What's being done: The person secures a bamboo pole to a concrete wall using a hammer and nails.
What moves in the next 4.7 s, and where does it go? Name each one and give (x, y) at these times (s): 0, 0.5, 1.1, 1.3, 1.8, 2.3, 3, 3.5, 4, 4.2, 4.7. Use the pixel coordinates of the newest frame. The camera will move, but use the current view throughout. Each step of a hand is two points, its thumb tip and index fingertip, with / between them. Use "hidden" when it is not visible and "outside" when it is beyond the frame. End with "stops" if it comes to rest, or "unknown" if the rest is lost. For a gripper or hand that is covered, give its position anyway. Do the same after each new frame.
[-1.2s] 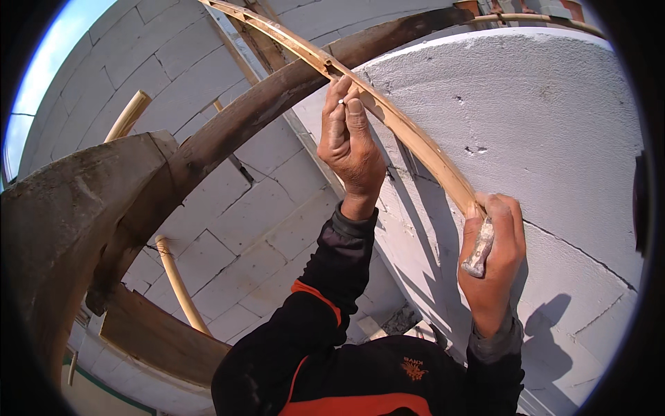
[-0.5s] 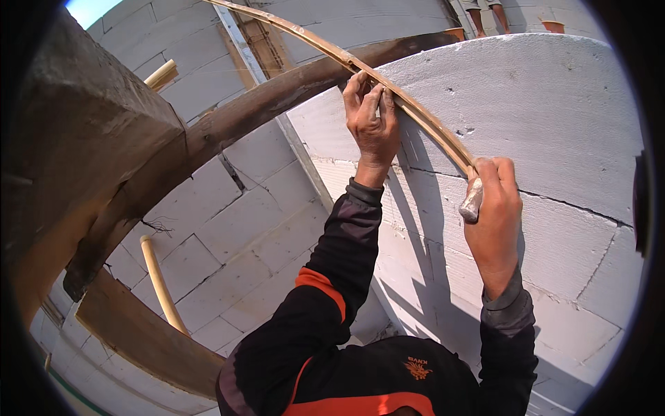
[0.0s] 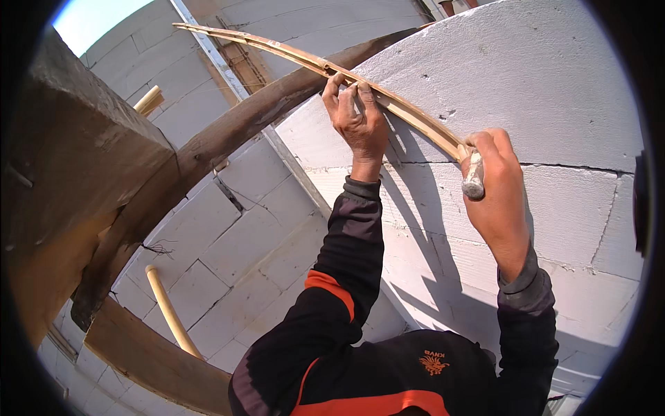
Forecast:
claw hammer with green handle: (475, 177) (477, 192) (487, 178) (490, 181) (495, 265) (514, 257) (441, 222) (432, 239) (490, 155) (481, 128) (484, 151)
metal nail: (353, 86) (354, 86) (375, 108) (414, 138) (431, 149) hidden hidden hidden hidden hidden (442, 144)
left hand: (363, 86)/(362, 88) (365, 84)/(361, 86) (392, 110)/(388, 99) (436, 138)/(434, 127) (450, 145)/(447, 135) (455, 142)/(447, 136) (457, 141)/(452, 136) (456, 143)/(452, 137) (446, 147)/(445, 135) (440, 151)/(442, 137) (413, 83)/(390, 51)
right hand: (473, 168)/(472, 144) (467, 170)/(474, 162) (469, 159)/(478, 159) (470, 160)/(478, 158) (500, 215)/(500, 214) (492, 284)/(495, 272) (462, 256)/(457, 223) (463, 262)/(462, 228) (469, 170)/(482, 153) (470, 153)/(481, 145) (469, 158)/(479, 152)

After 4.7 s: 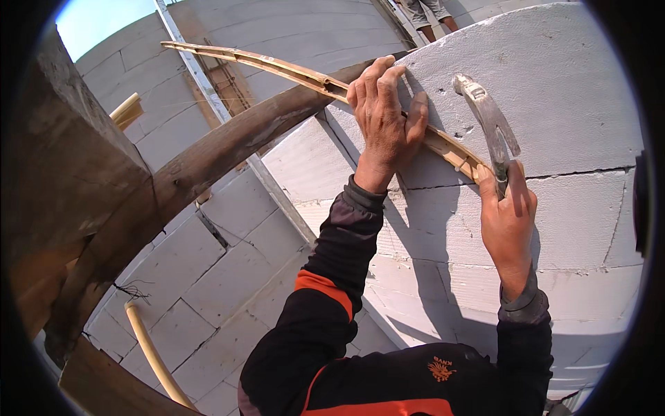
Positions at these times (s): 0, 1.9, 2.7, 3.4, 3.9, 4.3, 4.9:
claw hammer with green handle: (500, 166) (453, 233) (461, 228) (437, 270) (474, 205) (450, 244) (461, 223)
right hand: (484, 176)/(495, 168) (474, 283)/(490, 248) (477, 285)/(496, 244) (476, 284)/(491, 249) (487, 258)/(501, 221) (479, 272)/(489, 237) (487, 262)/(500, 228)

